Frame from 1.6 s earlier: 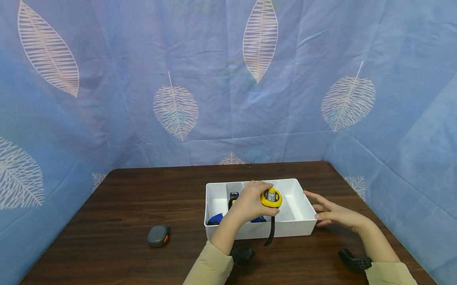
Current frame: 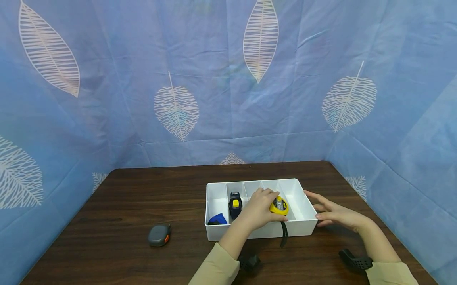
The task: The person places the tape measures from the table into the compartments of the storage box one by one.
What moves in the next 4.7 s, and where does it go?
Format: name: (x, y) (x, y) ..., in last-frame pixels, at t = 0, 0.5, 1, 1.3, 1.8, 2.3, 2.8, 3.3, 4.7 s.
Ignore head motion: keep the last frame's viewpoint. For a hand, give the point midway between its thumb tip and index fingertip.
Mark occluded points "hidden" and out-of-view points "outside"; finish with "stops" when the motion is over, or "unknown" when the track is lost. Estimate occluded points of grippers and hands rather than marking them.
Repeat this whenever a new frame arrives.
left hand: (290, 207) (290, 208) (290, 208) (290, 209) (289, 216) (289, 216) (290, 214) (291, 214) (283, 214)

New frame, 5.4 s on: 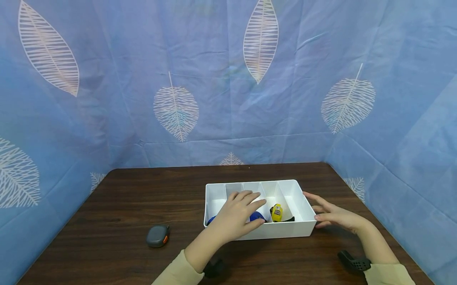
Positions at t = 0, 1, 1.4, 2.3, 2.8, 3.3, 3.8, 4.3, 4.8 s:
left hand: (271, 211) (250, 209) (243, 209) (222, 211) (210, 210) (203, 208) (195, 211) (186, 213) (180, 217)

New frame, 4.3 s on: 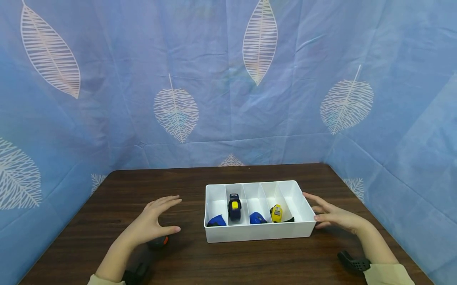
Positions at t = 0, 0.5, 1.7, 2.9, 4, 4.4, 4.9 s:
gray tape measure with orange button: (159, 240) (159, 240) (159, 240) (158, 237) (159, 236) (158, 235) (158, 229)
left hand: (186, 214) (180, 217) (170, 228) (169, 234) (168, 235) (169, 233) (168, 226)

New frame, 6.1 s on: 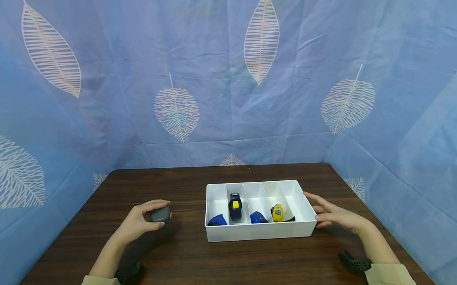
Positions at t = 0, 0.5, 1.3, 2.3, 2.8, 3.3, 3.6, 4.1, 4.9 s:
gray tape measure with orange button: (160, 215) (162, 212) (172, 204) (187, 195) (197, 190) (204, 188) (211, 187) (219, 187) (239, 194)
left hand: (172, 213) (173, 210) (184, 202) (199, 194) (208, 190) (216, 186) (221, 186) (231, 187) (250, 194)

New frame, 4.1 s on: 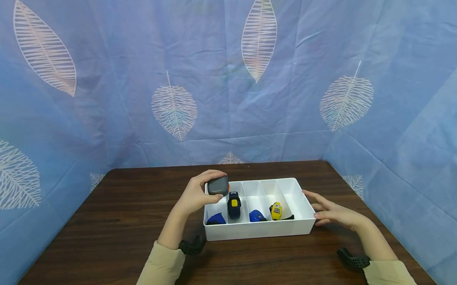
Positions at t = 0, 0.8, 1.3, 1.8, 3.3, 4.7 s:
gray tape measure with orange button: (218, 186) (237, 193) (248, 199) (257, 200) (283, 206) (297, 209)
left hand: (229, 186) (249, 192) (260, 198) (268, 199) (295, 206) (308, 208)

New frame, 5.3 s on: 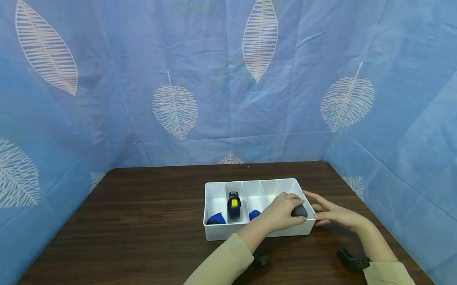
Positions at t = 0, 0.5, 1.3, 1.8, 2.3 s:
left hand: (311, 211) (314, 212) (314, 218) stops

